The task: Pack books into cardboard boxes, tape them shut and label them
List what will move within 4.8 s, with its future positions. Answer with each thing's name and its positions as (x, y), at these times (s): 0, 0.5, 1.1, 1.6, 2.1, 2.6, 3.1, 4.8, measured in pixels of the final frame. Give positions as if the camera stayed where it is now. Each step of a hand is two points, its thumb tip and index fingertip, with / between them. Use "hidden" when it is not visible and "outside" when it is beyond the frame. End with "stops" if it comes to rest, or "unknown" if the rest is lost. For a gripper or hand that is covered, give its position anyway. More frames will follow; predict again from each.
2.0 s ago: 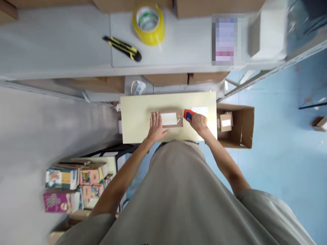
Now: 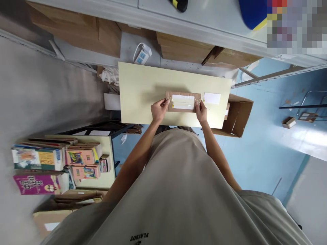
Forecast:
small taped cardboard box: (183, 102) (183, 102) (181, 93) (179, 96) stops
left hand: (169, 99)/(169, 102) (169, 107)/(170, 108) (166, 104)/(166, 101) (161, 111)/(161, 101) (200, 104)/(204, 102) (191, 104)/(195, 105) (193, 104)/(198, 105) (202, 104)/(202, 101)

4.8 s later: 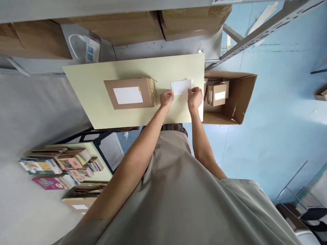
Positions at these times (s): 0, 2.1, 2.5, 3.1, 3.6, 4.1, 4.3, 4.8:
white adhesive label: (181, 87) (168, 92) (169, 91) (168, 93) (167, 93) (156, 98) (149, 102) (122, 129)
left hand: (174, 97)/(174, 92) (162, 81)/(162, 91) unknown
right hand: (190, 89)/(190, 91) (172, 84)/(173, 92) (171, 83)/(173, 91) (170, 83)/(174, 91) (174, 87)/(174, 93) (174, 86)/(173, 93) (175, 87)/(174, 93) (131, 119)/(144, 116)

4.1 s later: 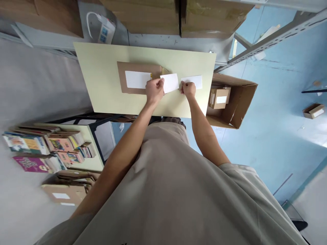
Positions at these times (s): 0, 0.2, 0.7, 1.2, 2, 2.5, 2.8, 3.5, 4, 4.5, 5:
white adhesive label: (167, 85) (162, 85) (139, 103) (85, 111) (50, 115) (27, 110) (41, 105) (31, 96) (42, 97) (74, 96) (102, 86)
right hand: (182, 81)/(181, 87) (182, 82)/(181, 87) (145, 96)/(154, 99) (81, 107)/(116, 109) (49, 108)/(86, 109) (39, 117)/(52, 117) (44, 114)/(51, 116) (30, 100)/(45, 104) (40, 103)/(59, 108) (79, 99)/(79, 101) (107, 96)/(109, 96)

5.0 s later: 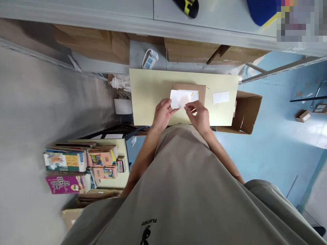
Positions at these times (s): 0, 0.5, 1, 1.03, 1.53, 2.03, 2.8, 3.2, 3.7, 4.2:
white adhesive label: (182, 99) (191, 101) (187, 99) (187, 98) (187, 96) (186, 96) (187, 96) (186, 96) stops
left hand: (171, 99)/(170, 102) (180, 99)/(182, 102) (180, 96)/(176, 101) (180, 95)/(175, 100) (180, 91)/(177, 97) (179, 92)/(177, 96) (179, 93)/(177, 97) (180, 92)/(178, 96) (177, 96)/(178, 97) (176, 100)/(178, 97)
right hand: (185, 107)/(183, 107) (202, 101)/(201, 105) (198, 99)/(197, 103) (197, 98)/(196, 102) (197, 96)/(195, 99) (197, 96)/(195, 98) (196, 102)/(196, 102) (191, 93)/(192, 94) (184, 94)/(184, 94) unknown

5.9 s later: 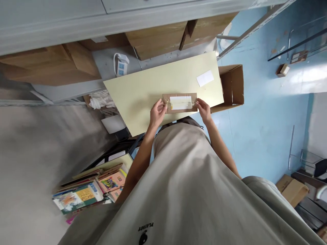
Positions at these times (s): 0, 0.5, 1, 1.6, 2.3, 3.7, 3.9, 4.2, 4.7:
small taped cardboard box: (180, 103) (167, 109) (195, 101) (210, 89) (210, 89) hidden hidden hidden hidden
purple book: (72, 218) (72, 218) (72, 218) (72, 218) (72, 218) (72, 218) (72, 218) (72, 218) (93, 210)
left hand: (167, 105)/(163, 100) (165, 108)/(164, 108) (225, 87)/(219, 85) (248, 82)/(247, 78) (223, 107)/(218, 105) (136, 220)/(134, 216) (130, 218)/(129, 215) (115, 219)/(114, 217) (114, 210)/(110, 209)
right hand: (195, 101)/(194, 98) (192, 110)/(192, 110) (252, 93)/(239, 101) (251, 95)/(244, 98) (239, 93)/(230, 95) (123, 230)/(120, 216) (118, 223)/(117, 208) (102, 226)/(102, 215) (99, 218)/(96, 208)

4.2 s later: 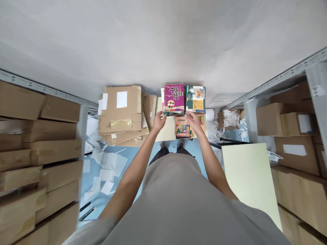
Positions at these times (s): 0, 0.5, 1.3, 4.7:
purple book: (174, 97) (175, 97) (178, 101) (191, 97)
light green book: hidden hidden (167, 92) (138, 100)
left hand: (168, 115)/(165, 111) (170, 112)/(169, 108) (171, 117)/(169, 112) (132, 113)/(131, 116)
right hand: (183, 114)/(184, 111) (177, 105)/(180, 103) (179, 109)/(181, 109) (141, 100)/(144, 96)

